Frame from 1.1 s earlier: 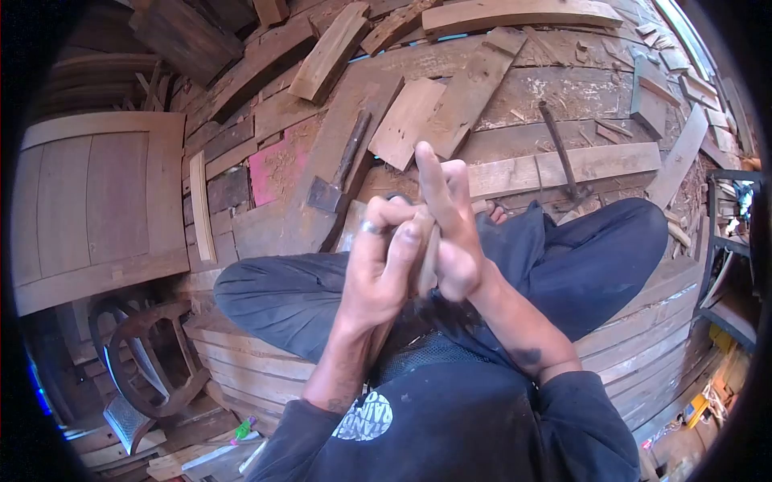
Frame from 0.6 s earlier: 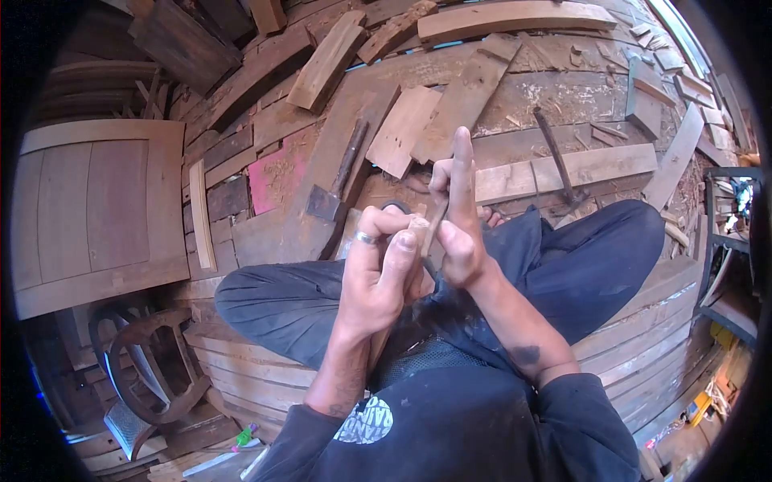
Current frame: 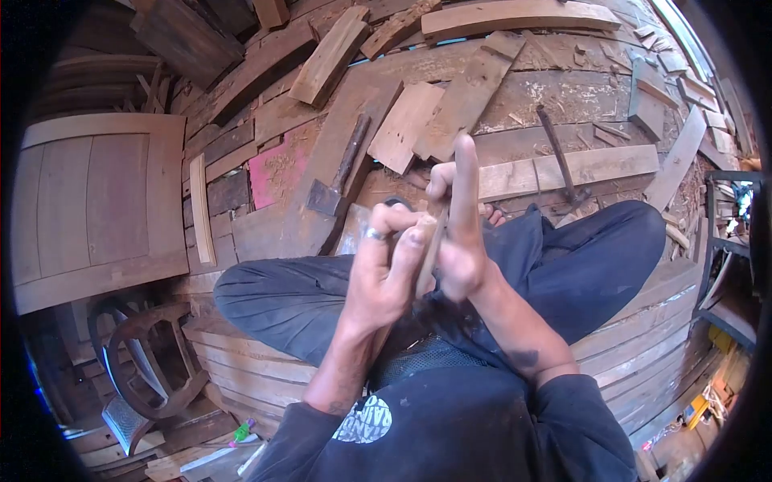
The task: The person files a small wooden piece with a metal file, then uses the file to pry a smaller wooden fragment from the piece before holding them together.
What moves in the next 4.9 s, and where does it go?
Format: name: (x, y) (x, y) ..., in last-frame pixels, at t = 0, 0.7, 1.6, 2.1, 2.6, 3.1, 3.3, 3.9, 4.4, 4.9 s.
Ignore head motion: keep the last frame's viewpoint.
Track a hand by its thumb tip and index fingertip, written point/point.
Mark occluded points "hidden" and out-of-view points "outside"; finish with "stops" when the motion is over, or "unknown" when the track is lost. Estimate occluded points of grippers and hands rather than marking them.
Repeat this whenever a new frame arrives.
wooden stick: (416, 251) (406, 263) (366, 261) (369, 260) (382, 264) (392, 262) (393, 264) (396, 253) (405, 259) (416, 256)
flat metal file: (433, 247) (430, 222) (460, 195) (420, 198) (405, 214) (413, 224) (416, 208) (415, 225) (420, 259) (435, 261)
left hand: (420, 230)/(419, 227) (401, 240)/(408, 238) (358, 205)/(397, 205) (375, 226)/(391, 191) (383, 231)/(396, 197) (392, 243)/(407, 203) (384, 258)/(399, 207) (377, 239)/(395, 209) (386, 247)/(398, 214) (402, 248)/(415, 215)
right hand: (429, 253)/(448, 140) (429, 217)/(451, 123) (467, 189)/(491, 121) (433, 210)/(440, 135) (404, 225)/(403, 153) (419, 235)/(407, 148) (423, 224)/(420, 143) (420, 238)/(405, 150) (423, 267)/(413, 148) (430, 265)/(442, 138)

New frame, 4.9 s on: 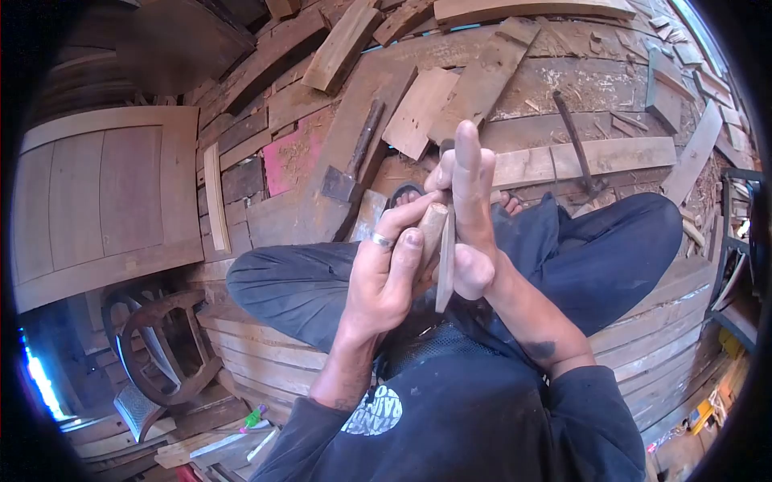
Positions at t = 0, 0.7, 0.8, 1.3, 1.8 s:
flat metal file: (448, 247) (438, 225) (444, 251) (441, 248) (443, 242)

